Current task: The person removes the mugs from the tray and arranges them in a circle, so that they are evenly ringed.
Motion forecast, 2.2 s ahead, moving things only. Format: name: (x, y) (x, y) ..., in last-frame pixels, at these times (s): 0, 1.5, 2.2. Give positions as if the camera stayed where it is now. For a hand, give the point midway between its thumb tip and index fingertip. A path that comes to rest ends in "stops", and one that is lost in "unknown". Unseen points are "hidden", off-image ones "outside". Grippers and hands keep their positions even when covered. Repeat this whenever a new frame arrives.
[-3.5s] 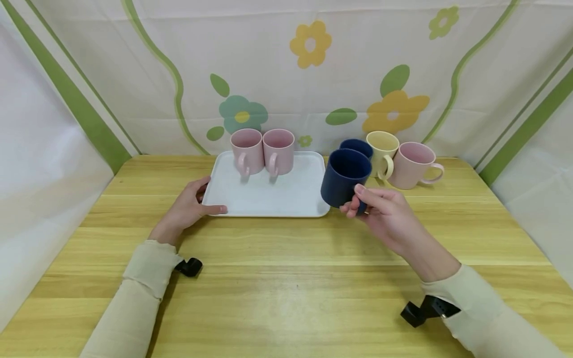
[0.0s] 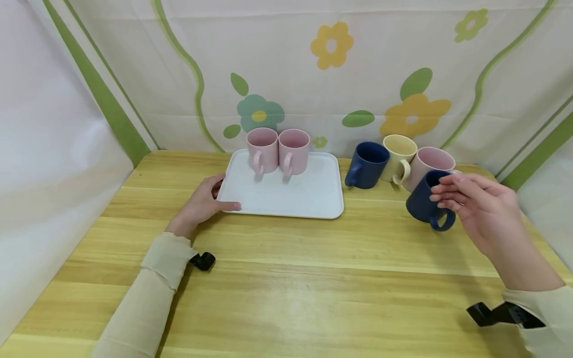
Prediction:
right hand: (454, 181) (315, 165) (292, 162)

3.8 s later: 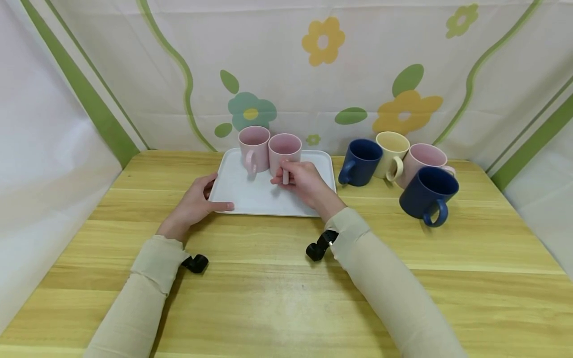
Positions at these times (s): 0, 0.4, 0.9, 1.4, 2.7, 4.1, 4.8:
pink mug: (285, 156) (285, 158) (285, 159) (299, 164) (359, 186) (378, 188) (377, 188)
right hand: (279, 166) (281, 167) (287, 168) (304, 177) (370, 204) (387, 203) (391, 204)

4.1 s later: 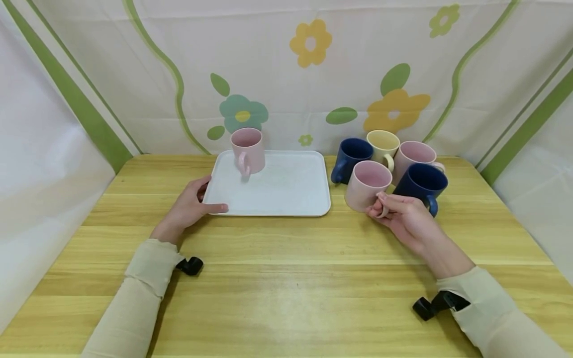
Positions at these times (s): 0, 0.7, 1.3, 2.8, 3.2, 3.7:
right hand: (378, 200) (382, 201) (399, 194) (300, 167) (281, 163) (266, 162)

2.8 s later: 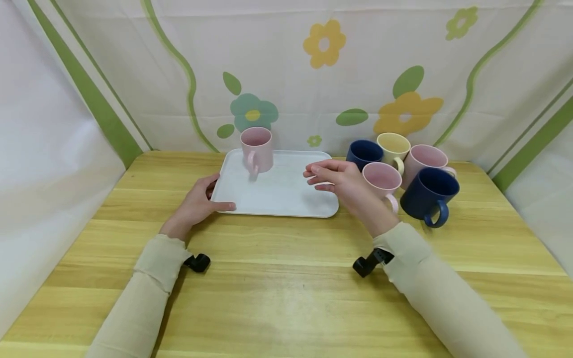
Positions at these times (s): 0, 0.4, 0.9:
right hand: (309, 168) (290, 163) (275, 162)

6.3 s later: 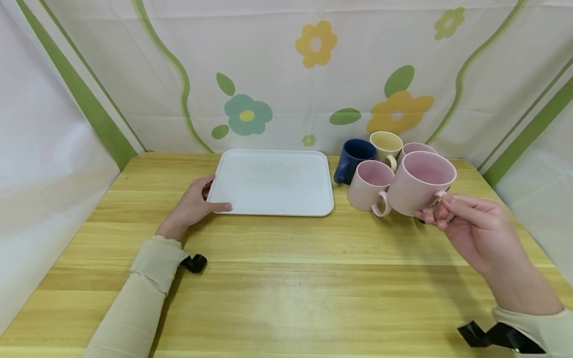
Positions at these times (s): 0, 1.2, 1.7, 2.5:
pink mug: (421, 184) (416, 199) (406, 208) (402, 207)
right hand: (451, 210) (442, 221) (431, 228) (419, 232)

